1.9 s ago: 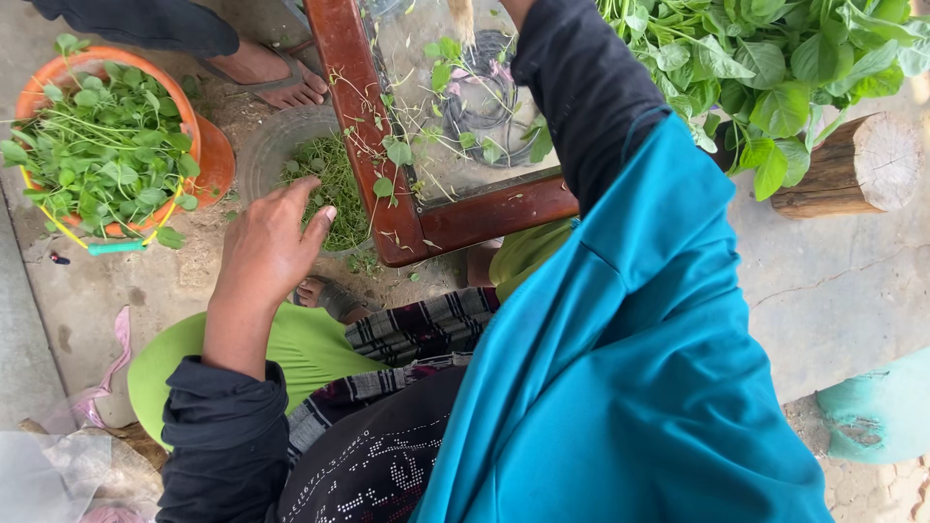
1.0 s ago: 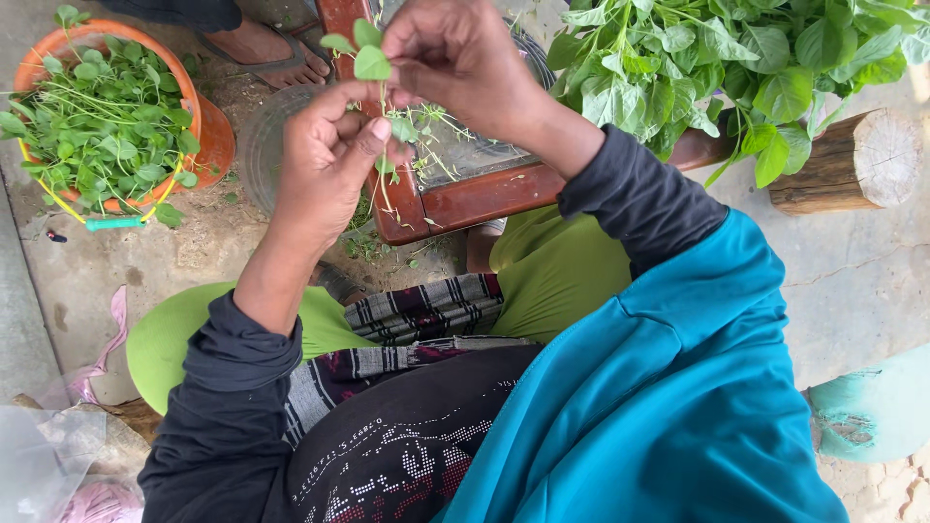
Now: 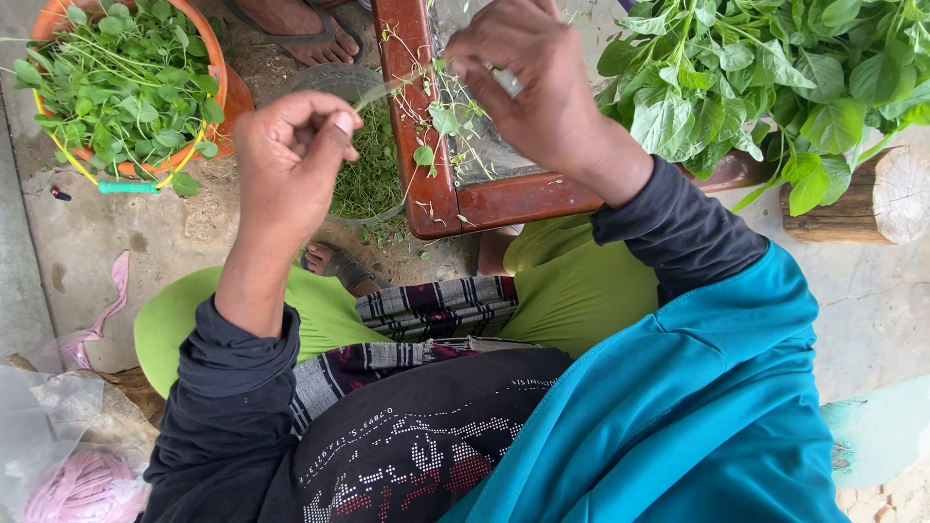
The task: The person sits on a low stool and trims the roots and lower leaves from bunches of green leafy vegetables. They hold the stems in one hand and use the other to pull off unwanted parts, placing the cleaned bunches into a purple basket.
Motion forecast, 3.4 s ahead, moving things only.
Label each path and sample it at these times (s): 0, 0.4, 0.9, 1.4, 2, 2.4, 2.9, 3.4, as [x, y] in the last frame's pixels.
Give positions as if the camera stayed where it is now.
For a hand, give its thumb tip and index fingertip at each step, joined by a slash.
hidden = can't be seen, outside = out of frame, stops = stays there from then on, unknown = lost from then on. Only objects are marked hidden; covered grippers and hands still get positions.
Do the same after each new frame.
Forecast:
small leafy sprig: [407, 80] [341, 51] hidden hidden hidden hidden hidden hidden
left hand: [347, 118]/[355, 121] [328, 130]/[329, 76] [361, 144]/[343, 122] [387, 150]/[365, 166] [380, 165]/[374, 168] [366, 163]/[357, 164] [358, 162]/[350, 157] [358, 156]/[349, 139]
right hand: [465, 65]/[461, 65] [393, 40]/[396, 39] unknown

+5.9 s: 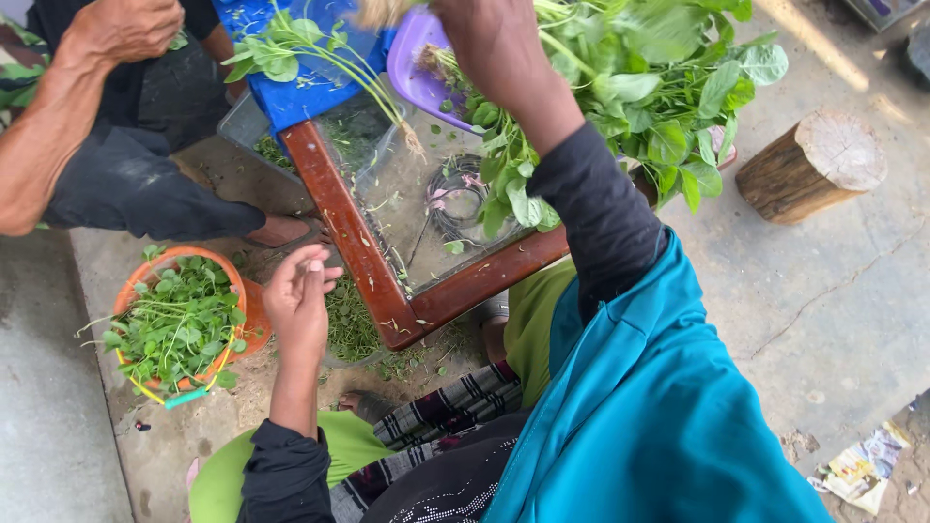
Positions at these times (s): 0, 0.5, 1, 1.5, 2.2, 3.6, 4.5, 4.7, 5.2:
long-stemmed bunch of leafy greens with roots: hidden [304, 203] [256, 232] [263, 235] [201, 273] [187, 288] [193, 289] [187, 285] [127, 309]
left hand: [318, 262]/[319, 248] [321, 312]/[336, 276] [317, 316]/[318, 274] [316, 300]/[292, 270] [259, 319]/[271, 306] [295, 322]/[250, 308] [280, 316]/[255, 311] [265, 326]/[245, 315] [205, 362]/[166, 341]

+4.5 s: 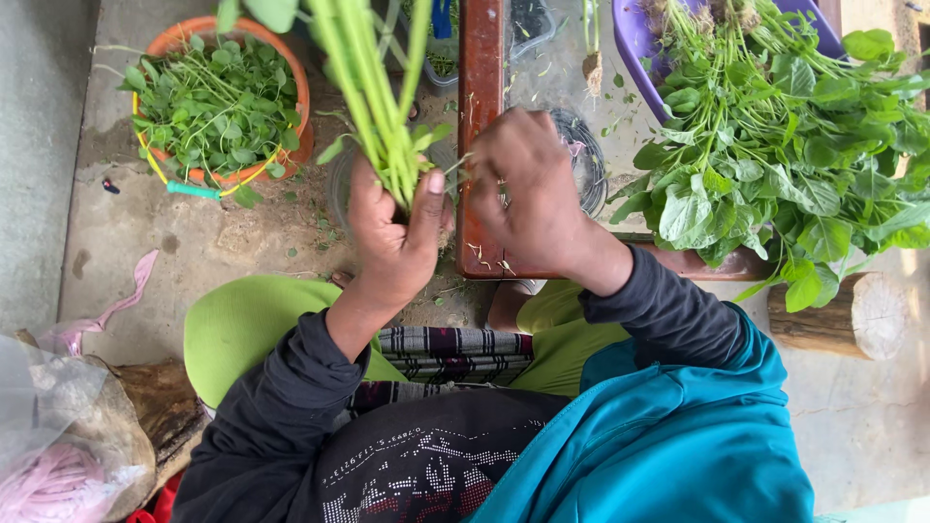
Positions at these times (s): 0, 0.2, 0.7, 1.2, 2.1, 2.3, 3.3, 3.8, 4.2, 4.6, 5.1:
long-stemmed bunch of leafy greens with roots: [366, 80] [371, 72] [294, 53] [275, 10] [227, 49] [242, 50] [222, 1] [227, 44] [253, 38] [255, 50] [187, 26]
left hand: [435, 175]/[411, 151] [422, 177]/[408, 152] [341, 175]/[314, 122] [347, 173]/[298, 113] [373, 148]/[324, 125] [376, 148]/[333, 128] [364, 148]/[314, 122] [313, 133]/[309, 114] [332, 145]/[328, 124] [348, 167]/[318, 133] [313, 174]/[319, 129]
right hand: [496, 166]/[489, 159] [471, 63]/[460, 63] [205, 43]/[199, 5] [321, 168]/[334, 114] [454, 126]/[446, 110] [415, 159]/[392, 135] [269, 115]/[281, 71] [457, 83]/[476, 39] [384, 139]/[359, 115] [388, 162]/[376, 147] [232, 1]/outside

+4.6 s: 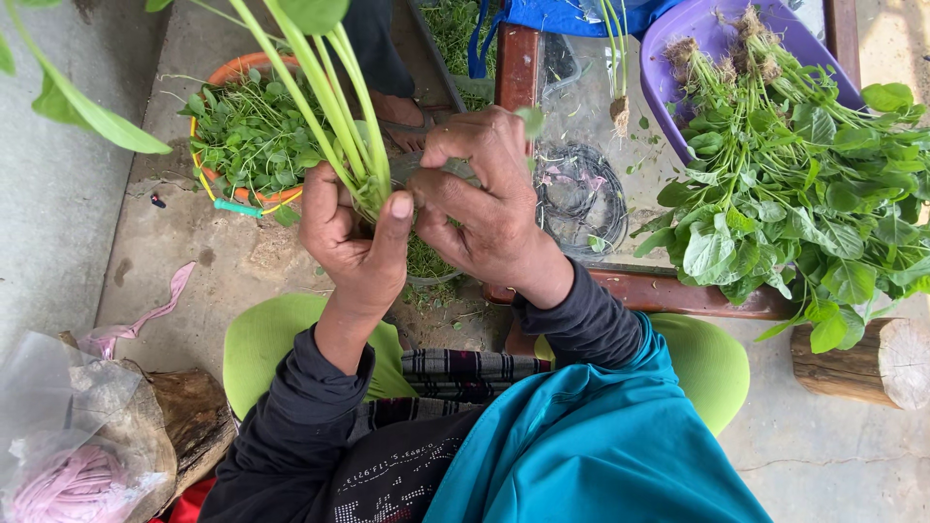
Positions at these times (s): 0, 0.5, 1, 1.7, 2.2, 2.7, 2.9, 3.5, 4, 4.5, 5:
long-stemmed bunch of leafy greens with roots: [320, 87] [265, 65] [337, 75] [503, 132] [460, 134] [435, 133] [424, 146] [287, 126] [346, 104] [401, 69] [364, 65]
left hand: [393, 195]/[366, 162] [362, 200]/[368, 158] [424, 193]/[425, 151] [528, 213]/[517, 155] [493, 188]/[490, 157] [478, 196]/[481, 160] [479, 207]/[488, 178] [471, 240]/[426, 188] [477, 253]/[429, 184] [490, 232]/[450, 164] [484, 230]/[457, 159]
right hand: [430, 192]/[423, 179] [289, 39]/[281, 16] [477, 70]/[444, 45] [532, 224]/[548, 200] [520, 239]/[516, 206] [502, 239]/[491, 203] [499, 241]/[486, 226] [486, 192]/[478, 174] [509, 223]/[487, 204] [500, 215]/[486, 196] [489, 181]/[491, 174]

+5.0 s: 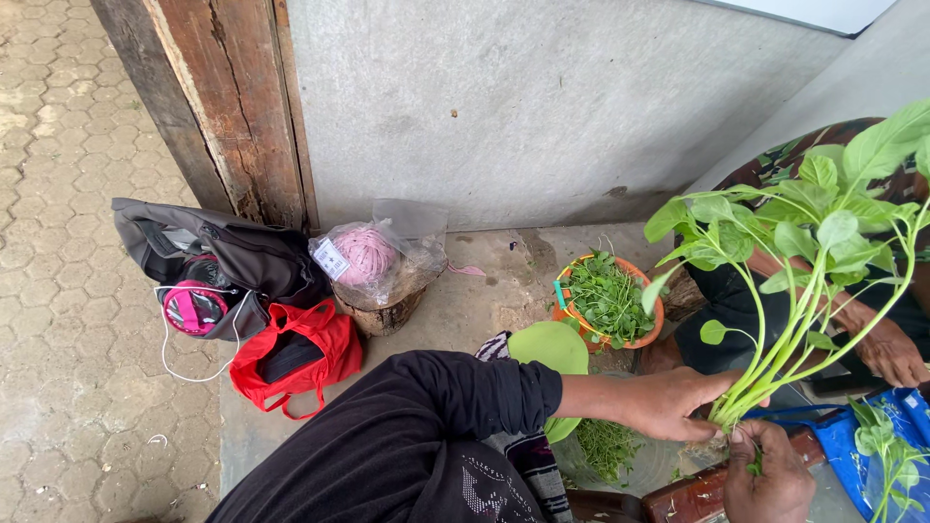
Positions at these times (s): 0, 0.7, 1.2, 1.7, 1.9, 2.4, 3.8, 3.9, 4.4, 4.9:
long-stemmed bunch of leafy greens with roots: [796, 312] [816, 366] [870, 372] [896, 362] [888, 361] [872, 359] [847, 348] [847, 348] [845, 355] [826, 341]
left hand: [716, 438]/[766, 394] [764, 452]/[834, 426] [813, 453]/[879, 431] [859, 447]/[900, 428] [845, 439]/[887, 421] [831, 438]/[874, 417] [821, 423]/[863, 400] [824, 420]/[864, 399] [820, 432]/[850, 397] [803, 412]/[832, 387]
right hand: [735, 429]/[741, 428] [817, 468]/[863, 453] [831, 462]/[860, 468] [887, 486]/[918, 490] [886, 482]/[916, 491] [840, 476]/[874, 481] [817, 464]/[840, 466] [829, 460]/[847, 469] [825, 451]/[840, 459] [847, 451]/[879, 456]

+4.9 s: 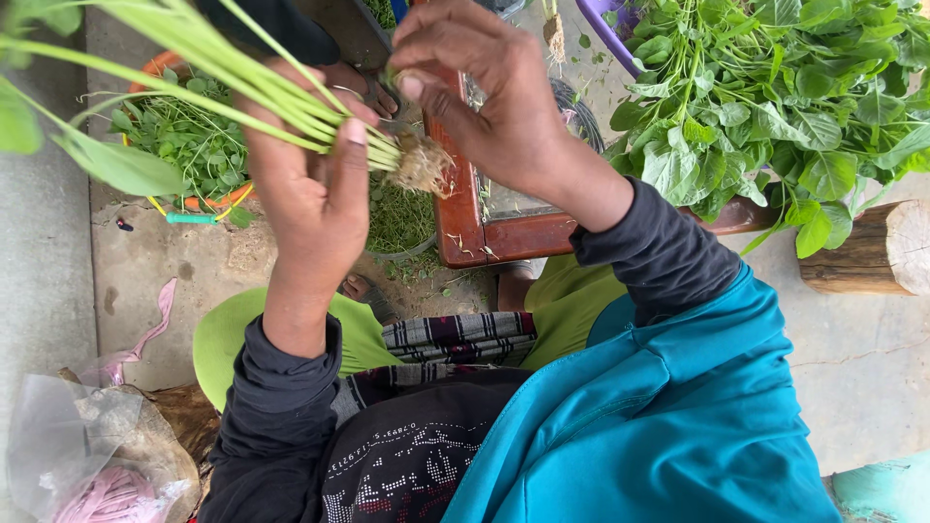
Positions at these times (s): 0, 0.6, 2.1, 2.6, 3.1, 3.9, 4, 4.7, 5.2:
long-stemmed bunch of leafy greens with roots: [225, 70] [133, 144] [173, 82] [230, 79] [208, 83] [247, 70] [253, 73] [280, 81] [383, 72]
left hand: [356, 124]/[312, 81] [281, 129]/[274, 95] [346, 122]/[325, 105] [384, 161]/[314, 61] [402, 189]/[340, 65] [393, 182]/[329, 53] [391, 186]/[329, 54] [391, 191]/[339, 61] [424, 192]/[406, 130]
right hand: [404, 101]/[407, 71] [391, 172]/[378, 149] [381, 172]/[395, 163] [398, 173]/[409, 148] [407, 179]/[415, 150] [394, 184]/[390, 151] [391, 190]/[391, 159] [413, 163]/[410, 127] [389, 125]/[386, 50]

